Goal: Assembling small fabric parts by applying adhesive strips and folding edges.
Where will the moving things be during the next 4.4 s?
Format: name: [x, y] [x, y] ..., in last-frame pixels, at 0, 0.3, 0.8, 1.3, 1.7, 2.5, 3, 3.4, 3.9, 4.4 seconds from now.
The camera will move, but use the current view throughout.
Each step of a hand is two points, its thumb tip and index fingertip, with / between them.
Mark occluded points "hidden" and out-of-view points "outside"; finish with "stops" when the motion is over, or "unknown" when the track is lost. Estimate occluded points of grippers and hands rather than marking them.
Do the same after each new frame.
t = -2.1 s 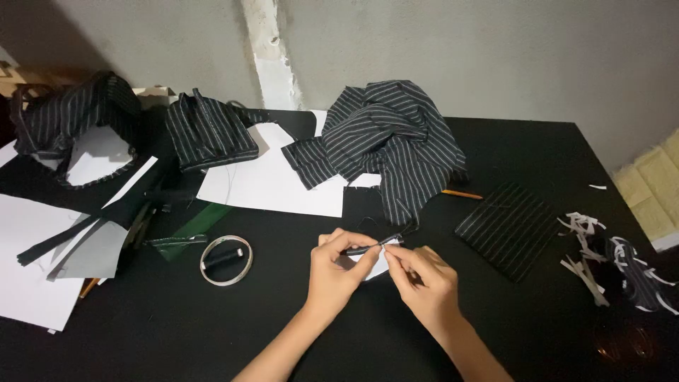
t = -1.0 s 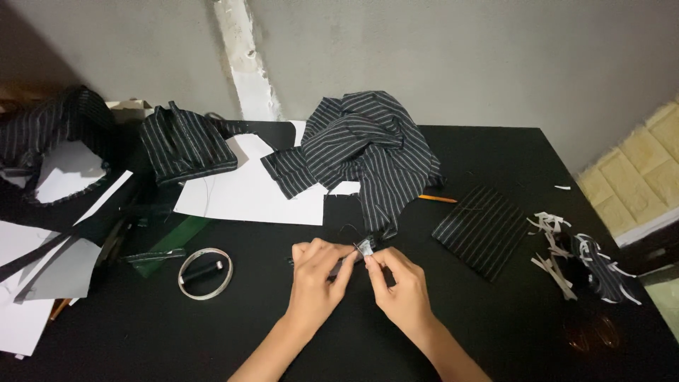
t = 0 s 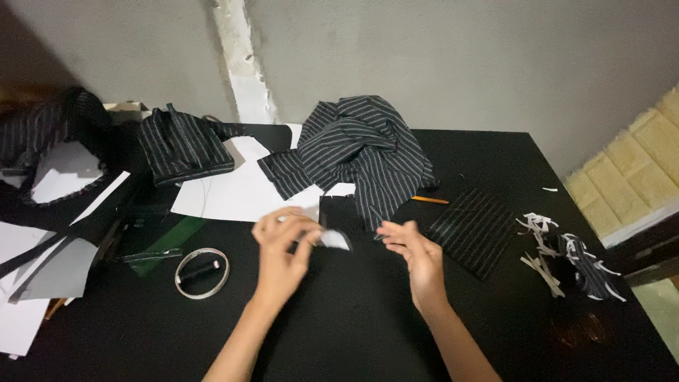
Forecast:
small pinstriped fabric piece with white backing: [327, 238] [355, 275] [352, 275] [326, 257] [345, 261] [355, 272] [355, 273] [356, 280] [357, 293] [349, 273]
left hand: [320, 233]/[321, 233] [356, 266]/[357, 268] [356, 264]/[358, 265] [327, 246]/[329, 246] [344, 255]/[349, 260] [350, 261]/[360, 271] [350, 263]/[359, 272] [354, 272]/[360, 277] [363, 281]/[362, 283] [350, 261]/[351, 263]
right hand: [410, 224]/[385, 223] [359, 258]/[352, 254] [401, 236]/[396, 236] [552, 226]/[543, 239] [470, 216]/[469, 209] [375, 256]/[366, 264] [371, 260]/[365, 267] [370, 264]/[363, 279] [367, 264]/[369, 272] [361, 266]/[356, 259]

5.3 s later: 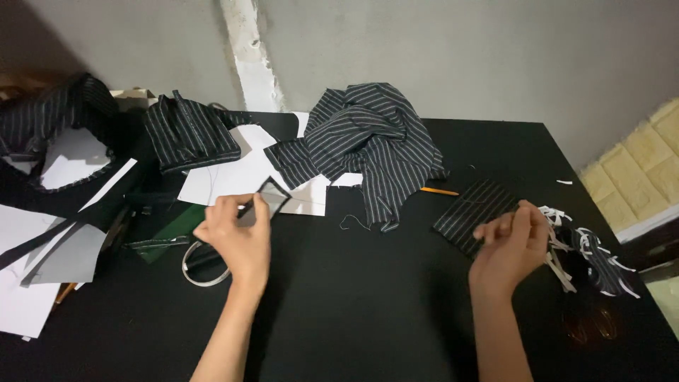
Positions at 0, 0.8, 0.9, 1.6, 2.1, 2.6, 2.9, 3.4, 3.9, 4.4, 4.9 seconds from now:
small pinstriped fabric piece with white backing: [264, 204] [359, 259] [359, 259] [356, 250] [355, 248] [359, 253] [353, 242] [361, 257] [341, 246] [359, 257] [367, 262]
sewing needle with black thread: hidden hidden hidden hidden [364, 240] [362, 239] [353, 228] hidden hidden hidden [371, 254]
left hand: [256, 200]/[256, 204] [362, 244]/[360, 243] [362, 245]/[360, 243] [362, 249]/[363, 250] [362, 246]/[363, 242] [364, 251]/[366, 252] [350, 234]/[350, 236] [361, 246]/[362, 246] [337, 234]/[339, 237] [357, 248]/[363, 249] [356, 245]/[366, 254]
right hand: [523, 209]/[519, 206] [372, 251]/[370, 246] [377, 249]/[371, 247] [376, 249]/[371, 247] [371, 248]/[369, 244] [375, 249]/[373, 257] [399, 225]/[387, 232] [435, 218]/[429, 217] [570, 215]/[565, 217] [424, 219]/[417, 219] [383, 245]/[378, 251]

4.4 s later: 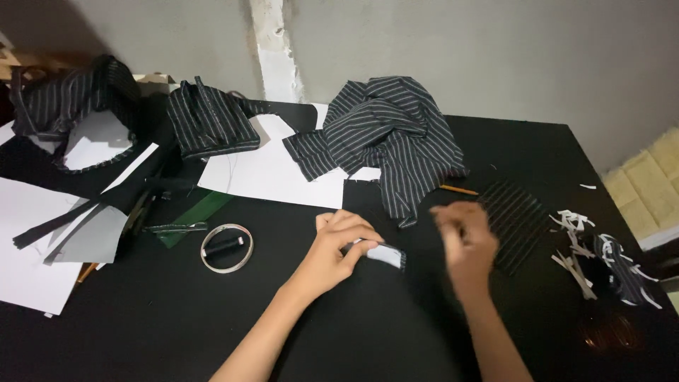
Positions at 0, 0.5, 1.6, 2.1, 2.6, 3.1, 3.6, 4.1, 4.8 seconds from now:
small pinstriped fabric piece with white backing: [378, 253] [387, 258] [387, 268] [390, 280] [378, 253] [316, 191] [329, 205] [378, 247] [377, 247]
left hand: [376, 244]/[382, 245] [376, 240]/[386, 250] [387, 258]/[386, 264] [392, 265]/[391, 264] [375, 240]/[374, 241] [309, 193]/[311, 196] [319, 196]/[320, 195] [380, 237]/[380, 230] [381, 237]/[378, 238]
right hand: [444, 218]/[438, 217] [403, 242]/[397, 248] [398, 250]/[392, 261] [401, 249]/[398, 259] [406, 240]/[402, 236] [426, 233]/[424, 236] [474, 214]/[478, 202] [390, 243]/[386, 242] [391, 243]/[391, 239]

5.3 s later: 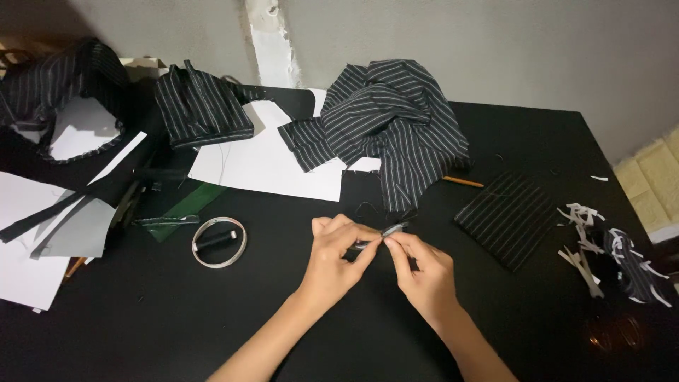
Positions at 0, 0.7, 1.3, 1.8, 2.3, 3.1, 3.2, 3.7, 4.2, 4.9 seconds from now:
small pinstriped fabric piece with white backing: [375, 239] [377, 238] [384, 259] [368, 247] [352, 237] [378, 261] [379, 262] [380, 264] [382, 270] [381, 284]
sewing needle with black thread: hidden [380, 232] [385, 241] hidden hidden [384, 247] [384, 250] [383, 253] hidden hidden
left hand: [380, 242]/[381, 242] [380, 240]/[380, 239] [381, 242]/[382, 246] [363, 231]/[368, 231] [351, 225]/[352, 225] [376, 241]/[382, 243] [377, 242]/[383, 246] [378, 244]/[386, 247] [379, 257]/[383, 264] [384, 266]/[384, 267]
right hand: [390, 242]/[388, 241] [396, 240]/[398, 253] [394, 234]/[382, 233] [486, 208]/[481, 209] [585, 221]/[584, 219] [393, 249]/[390, 248] [393, 248]/[390, 250] [393, 250]/[390, 253] [388, 256]/[387, 265] [390, 254]/[387, 265]

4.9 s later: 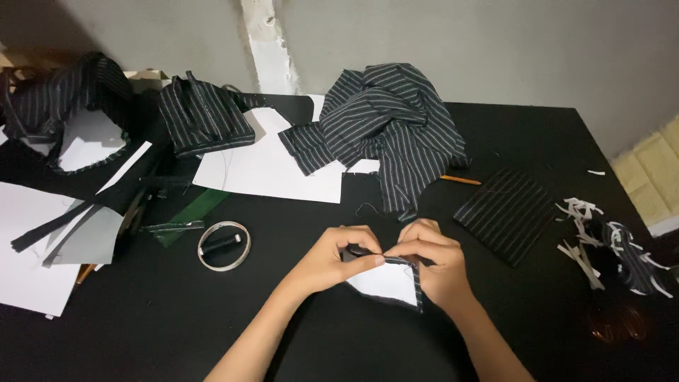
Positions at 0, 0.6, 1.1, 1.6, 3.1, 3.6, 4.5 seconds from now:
small pinstriped fabric piece with white backing: [382, 279] [369, 260] [316, 190] [353, 212] [377, 233] [371, 226] [380, 246]
left hand: [384, 262]/[384, 263] [379, 242]/[378, 243] [303, 190]/[306, 193] [341, 206]/[342, 201] [376, 236]/[378, 236] [369, 227]/[369, 226] [373, 235]/[375, 234]
right hand: [389, 250]/[387, 261] [381, 243]/[376, 243] [440, 224]/[438, 222] [442, 222]/[426, 237] [388, 241]/[386, 236] [387, 240]/[389, 254] [394, 228]/[385, 223]

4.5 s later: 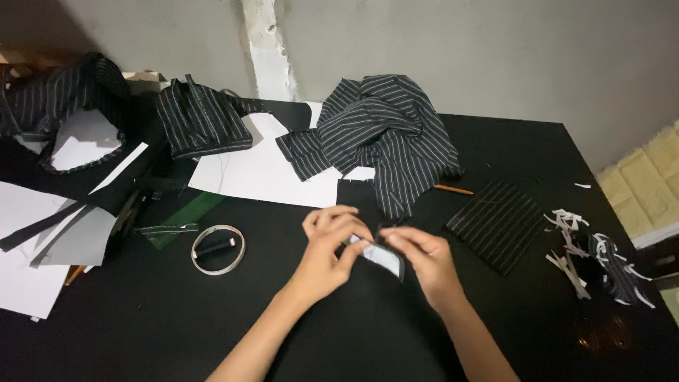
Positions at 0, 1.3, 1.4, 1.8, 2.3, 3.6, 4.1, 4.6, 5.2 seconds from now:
small pinstriped fabric piece with white backing: [377, 255] [373, 253] [375, 256] [380, 263] [378, 267] [385, 281] [389, 239] [388, 238] [385, 269]
sewing needle with black thread: [377, 233] hidden hidden [382, 254] [382, 259] hidden hidden hidden hidden
left hand: [369, 243]/[371, 243] [368, 243]/[373, 254] [370, 244]/[376, 256] [367, 244]/[378, 259] [370, 251]/[380, 262] [383, 271]/[384, 270] unknown
right hand: [390, 236]/[381, 231] [507, 207]/[508, 201] [455, 223]/[448, 219] [393, 249]/[388, 253] [397, 248]/[387, 257] [389, 261]/[389, 259] [410, 233]/[405, 218] [409, 232]/[402, 212] [395, 247]/[387, 231]

